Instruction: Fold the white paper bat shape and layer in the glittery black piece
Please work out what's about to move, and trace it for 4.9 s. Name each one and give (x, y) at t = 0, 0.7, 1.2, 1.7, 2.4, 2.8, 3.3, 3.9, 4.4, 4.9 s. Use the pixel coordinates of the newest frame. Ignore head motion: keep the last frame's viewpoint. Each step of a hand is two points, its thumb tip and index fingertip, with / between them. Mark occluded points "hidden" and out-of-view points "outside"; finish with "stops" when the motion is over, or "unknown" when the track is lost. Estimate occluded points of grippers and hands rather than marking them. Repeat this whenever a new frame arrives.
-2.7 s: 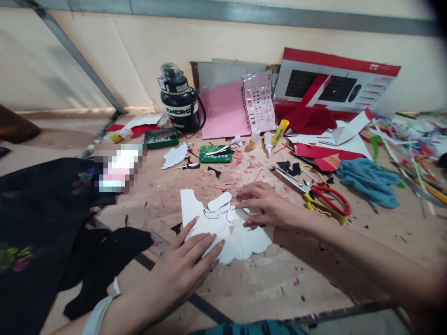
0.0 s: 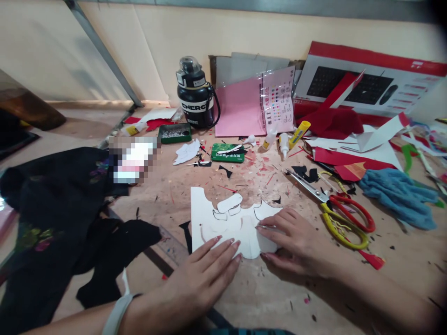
small white oval paper piece: (229, 203) (229, 203) (229, 203) (229, 203) (230, 199) (248, 192) (255, 191) stops
glittery black piece with white backing: (266, 212) (266, 212) (266, 212) (266, 210) (267, 211) (267, 211) (269, 209) (272, 205) (275, 206) (269, 204)
left hand: (222, 273)/(239, 261) (236, 294)/(247, 261) (241, 310)/(249, 255) (244, 315)/(251, 255) (248, 313)/(252, 256) (247, 313)/(252, 256) (245, 308)/(252, 256) stops
right hand: (267, 254)/(259, 236) (272, 250)/(262, 234) (273, 252)/(263, 233) (269, 212)/(264, 208) (237, 200)/(238, 198) (255, 191)/(253, 193) (268, 207)/(270, 197) (271, 210)/(268, 201) (277, 203)/(270, 202) (275, 212)/(264, 205)

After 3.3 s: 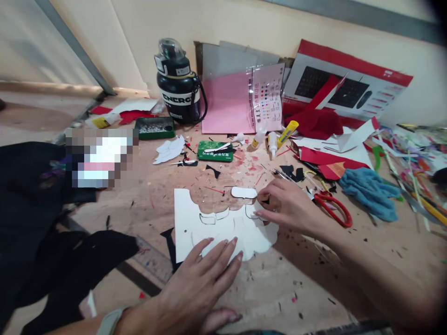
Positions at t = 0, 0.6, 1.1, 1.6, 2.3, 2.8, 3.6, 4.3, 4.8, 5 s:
small white oval paper piece: (244, 193) (244, 193) (244, 193) (244, 193) (244, 193) (243, 192) (251, 184) stops
glittery black piece with white backing: (258, 212) (261, 207) (265, 209) (261, 209) (263, 211) (278, 211) stops
tiny white black-edged cutout: (222, 214) (222, 214) (222, 214) (222, 214) (222, 214) (222, 214) (223, 215) (255, 207) (258, 211) (258, 211)
left hand: (234, 317)/(241, 261) (237, 316)/(240, 259) (238, 318)/(240, 260) (238, 319)/(242, 261) (236, 316)/(242, 261) (236, 316)/(241, 261) (234, 316)/(242, 261) (239, 317)/(244, 251) (247, 308)/(243, 249) (248, 312)/(243, 248)
right hand: (257, 209)/(259, 199) (260, 212)/(257, 203) (266, 205)/(259, 204) (265, 216)/(253, 208) (256, 211)/(251, 212) (249, 196)/(250, 193) (227, 215)/(225, 212) (261, 203)/(260, 207) (255, 188)/(259, 186) (252, 193)/(253, 185)

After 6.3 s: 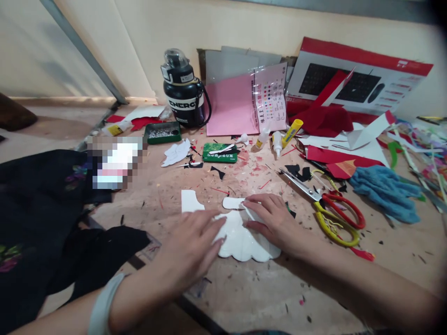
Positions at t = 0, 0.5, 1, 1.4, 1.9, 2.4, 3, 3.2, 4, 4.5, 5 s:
small white oval paper piece: (234, 203) (234, 202) (237, 202) (237, 202) (238, 202) (234, 198) (245, 205) stops
tiny white black-edged cutout: (213, 219) (213, 219) (213, 219) (213, 219) hidden hidden hidden hidden (214, 222) (219, 224) (223, 222)
left hand: (223, 238)/(229, 223) (240, 261)/(242, 236) (248, 254)/(248, 238) (253, 253)/(249, 238) (232, 203)/(233, 197) (233, 204)/(235, 198) (244, 204)/(242, 208) (244, 205)/(243, 205) (213, 225)/(213, 222) (216, 221)/(222, 218) (218, 222)/(220, 223)
right hand: (247, 219)/(244, 205) (248, 217)/(247, 203) (261, 206)/(251, 203) (260, 239)/(248, 230) (260, 245)/(246, 233) (258, 244)/(246, 232) (257, 242)/(246, 231) (255, 243)/(246, 232) (256, 262)/(247, 235) stops

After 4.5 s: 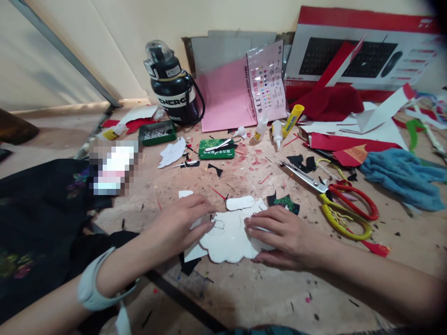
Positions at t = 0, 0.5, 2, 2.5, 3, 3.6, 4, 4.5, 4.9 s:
left hand: (214, 221)/(220, 217) (216, 221)/(219, 222) (237, 222)/(237, 218) (236, 221)/(237, 217) (236, 222)/(239, 216) (227, 222)/(235, 219) (229, 222)/(235, 219) (226, 222)/(241, 216) (224, 221)/(235, 217)
right hand: (257, 261)/(248, 234) (257, 260)/(247, 233) (248, 227)/(242, 209) (250, 228)/(245, 213) (256, 240)/(248, 217) (255, 239)/(248, 215) stops

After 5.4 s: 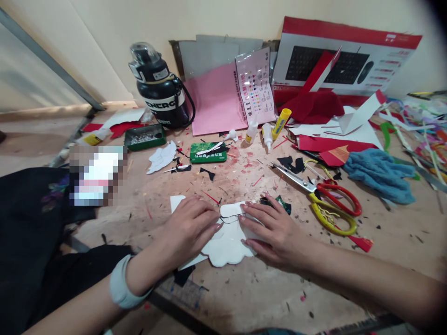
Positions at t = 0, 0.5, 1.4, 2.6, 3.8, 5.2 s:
left hand: (219, 223)/(223, 219) (236, 256)/(229, 227) (228, 238)/(228, 226) (224, 228)/(229, 218) (226, 226)/(234, 219) (228, 225)/(235, 217)

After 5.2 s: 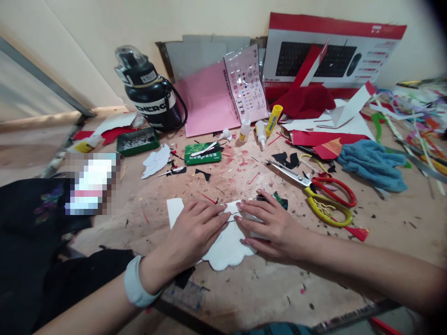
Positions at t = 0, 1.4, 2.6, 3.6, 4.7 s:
white scalloped paper bat shape: (229, 241) (229, 241) (229, 241) (237, 245) (243, 258)
left hand: (226, 224)/(232, 216) (226, 226)/(230, 221) (225, 227)/(231, 221) (227, 225)/(232, 219) (288, 233)/(290, 232)
right hand: (246, 241)/(237, 222) (247, 236)/(238, 217) (247, 221)/(242, 216) (236, 214)/(237, 211) unknown

